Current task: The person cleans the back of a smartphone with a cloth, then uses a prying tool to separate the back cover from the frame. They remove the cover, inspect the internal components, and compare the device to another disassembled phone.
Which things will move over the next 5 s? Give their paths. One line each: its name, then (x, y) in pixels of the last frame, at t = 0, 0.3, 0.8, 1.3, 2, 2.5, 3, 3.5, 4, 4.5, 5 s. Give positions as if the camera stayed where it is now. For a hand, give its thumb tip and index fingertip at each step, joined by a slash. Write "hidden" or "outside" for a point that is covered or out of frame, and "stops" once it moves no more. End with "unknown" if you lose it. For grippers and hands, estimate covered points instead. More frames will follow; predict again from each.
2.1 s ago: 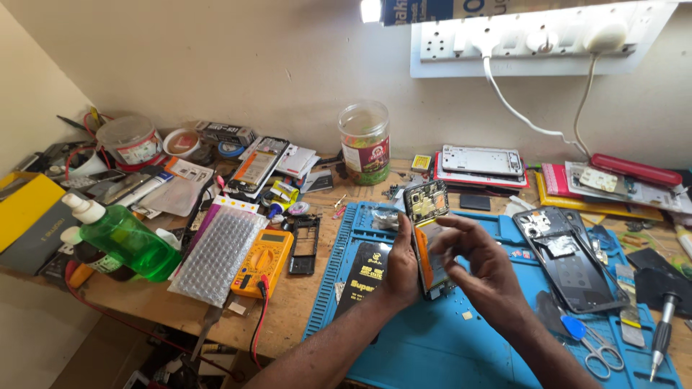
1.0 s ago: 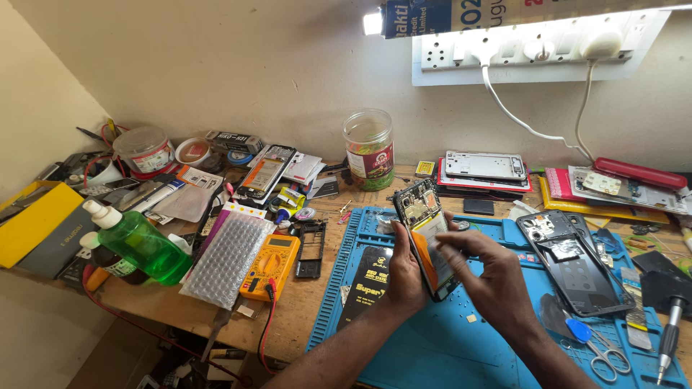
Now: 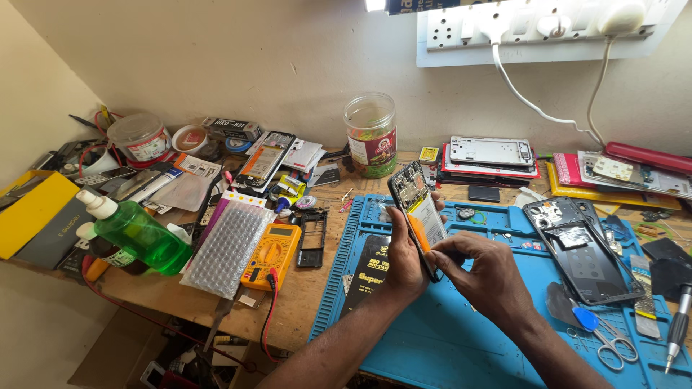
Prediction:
opened black smartphone: (418, 220) (414, 217) (429, 221) (455, 200) (466, 195) (466, 198) (462, 199) (472, 232) (450, 259) (435, 295) (438, 299)
white phone battery with orange tab: (426, 226) (423, 224) (431, 231) (455, 210) (466, 206) (465, 207) (462, 206) (466, 236) (443, 250) (432, 284) (434, 288)
phone motherboard: (409, 186) (402, 185) (416, 182) (455, 161) (468, 155) (467, 158) (465, 160) (470, 222) (478, 301) (456, 339) (454, 344)
left hand: (384, 211)/(431, 196) (385, 209)/(426, 197) (379, 195)/(439, 186) (445, 218)/(442, 193) (439, 210)/(447, 190) (438, 210)/(449, 193) (427, 201)/(449, 189) (456, 236)/(457, 203) (373, 222)/(439, 206) (373, 248)/(450, 249) (374, 247)/(454, 256)
right hand: (433, 259)/(432, 249) (427, 264)/(433, 257) (456, 232)/(462, 216) (468, 219)/(460, 214) (499, 203)/(476, 207) (502, 204)/(483, 202) (488, 215)/(487, 192) (492, 221)/(490, 188) (482, 247)/(483, 243) (469, 295)/(480, 294) (468, 300)/(479, 301)

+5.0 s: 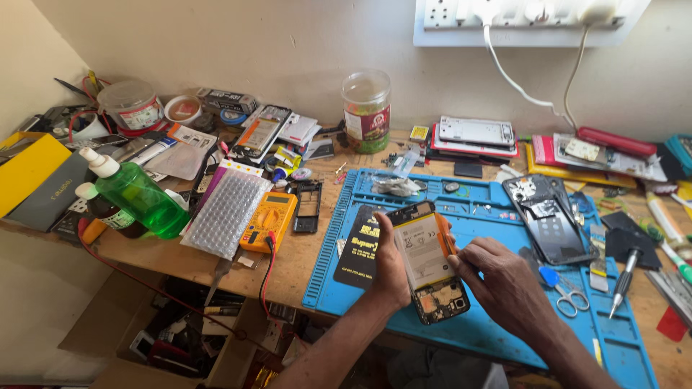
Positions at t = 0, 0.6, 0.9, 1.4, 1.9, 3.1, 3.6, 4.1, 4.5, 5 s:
opened black smartphone: (427, 261) (425, 260) (424, 259) (424, 259) (426, 260) (425, 259) (427, 260) (424, 259) (428, 262) (439, 323)
white phone battery with orange tab: (424, 252) (421, 251) (422, 250) (421, 249) (424, 250) (423, 251) (424, 251) (422, 250) (425, 253) (441, 320)
phone motherboard: (440, 299) (440, 296) (439, 296) (439, 297) (442, 296) (441, 296) (444, 298) (442, 294) (445, 298) (438, 360)
left hand: (370, 215)/(443, 224) (373, 213)/(438, 220) (375, 212)/(437, 218) (375, 214)/(433, 215) (379, 221)/(431, 217) (381, 226)/(426, 218) (381, 231)/(414, 220) (377, 225)/(427, 217) (374, 224)/(434, 221) (411, 296)/(471, 287)
right hand: (453, 262)/(463, 264) (447, 255)/(448, 248) (447, 256)/(448, 250) (446, 256)/(444, 238) (461, 243)/(466, 215) (444, 255)/(445, 241) (439, 242)/(448, 241) (451, 239)/(452, 230) (451, 240)/(450, 241) (468, 314)/(475, 303)

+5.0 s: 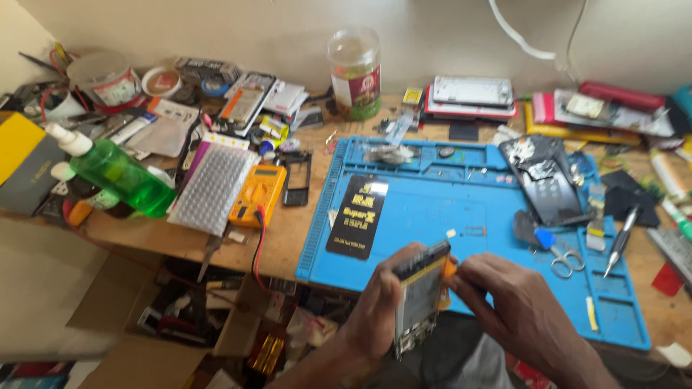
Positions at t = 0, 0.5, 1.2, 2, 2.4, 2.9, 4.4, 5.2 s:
opened black smartphone: (419, 297) outside (395, 374) outside outside outside outside (378, 387)
white phone battery with orange tab: (422, 294) outside (394, 379) outside outside outside outside outside
left hand: (385, 275)/(451, 259) (384, 379)/(423, 374) (389, 340)/(419, 350) (389, 359)/(417, 367) (397, 383)/(423, 382) outside outside (367, 387)/(384, 371)
right hand: (450, 285)/(457, 274) outside (419, 375)/(418, 382) outside outside outside outside outside

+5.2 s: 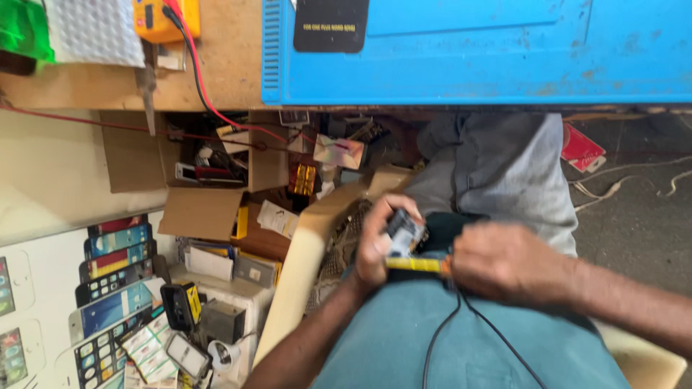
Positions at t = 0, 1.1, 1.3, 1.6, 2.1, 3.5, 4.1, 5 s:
opened black smartphone: (403, 234) outside outside outside outside outside outside outside
white phone battery with orange tab: (416, 266) outside outside hidden outside outside stops
left hand: (389, 241)/(411, 213) outside outside outside outside outside outside outside
right hand: (446, 277)/(462, 269) outside outside outside outside outside outside outside

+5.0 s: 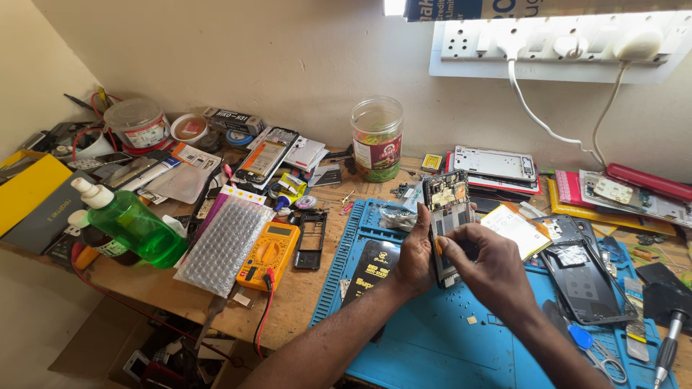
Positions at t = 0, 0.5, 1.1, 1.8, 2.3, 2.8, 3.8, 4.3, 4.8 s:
opened black smartphone: (448, 225) (449, 226) (441, 227) (466, 210) (475, 224) (490, 247) (483, 240) (482, 244) (478, 236)
phone motherboard: (446, 192) (448, 194) (432, 190) (465, 173) (477, 186) (495, 207) (492, 199) (498, 201) (484, 218)
left hand: (415, 204)/(465, 206) (415, 206)/(467, 209) (396, 197)/(462, 204) (453, 221)/(457, 205) (457, 225)/(462, 210) (478, 247)/(485, 231) (464, 235)/(476, 224) (463, 237)/(474, 227) (460, 232)/(470, 221)
right hand: (442, 244)/(447, 241) (440, 247)/(441, 244) (471, 238)/(472, 220) (489, 235)/(481, 222) (514, 218)/(519, 195) (504, 224)/(501, 196) (509, 223)/(519, 198) (518, 218)/(525, 199) (504, 237)/(509, 226)

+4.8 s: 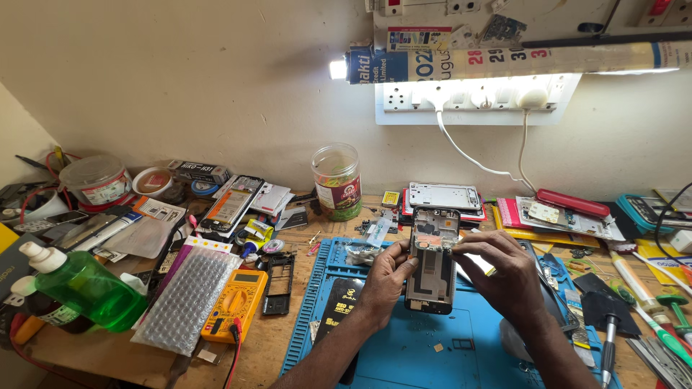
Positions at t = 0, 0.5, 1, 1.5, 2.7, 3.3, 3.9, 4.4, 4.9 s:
opened black smartphone: (432, 261) (429, 261) (425, 256) (425, 258) (423, 263) stops
phone motherboard: (435, 244) (431, 248) (461, 232) (455, 226) (419, 251) (419, 254) (410, 248) (420, 250) (417, 255)
left hand: (416, 259)/(425, 248) (414, 257)/(422, 250) (408, 256)/(414, 244) (409, 258)/(402, 227) (427, 262)/(424, 258) (427, 264)/(426, 257) (418, 253)/(417, 253) (425, 262)/(424, 253) (424, 264)/(424, 255)
right hand: (454, 260)/(456, 250) (454, 261)/(455, 250) (481, 238)/(485, 229) (476, 238)/(477, 226) (440, 260)/(442, 239) (438, 259)/(443, 240) (438, 256)/(447, 235) stops

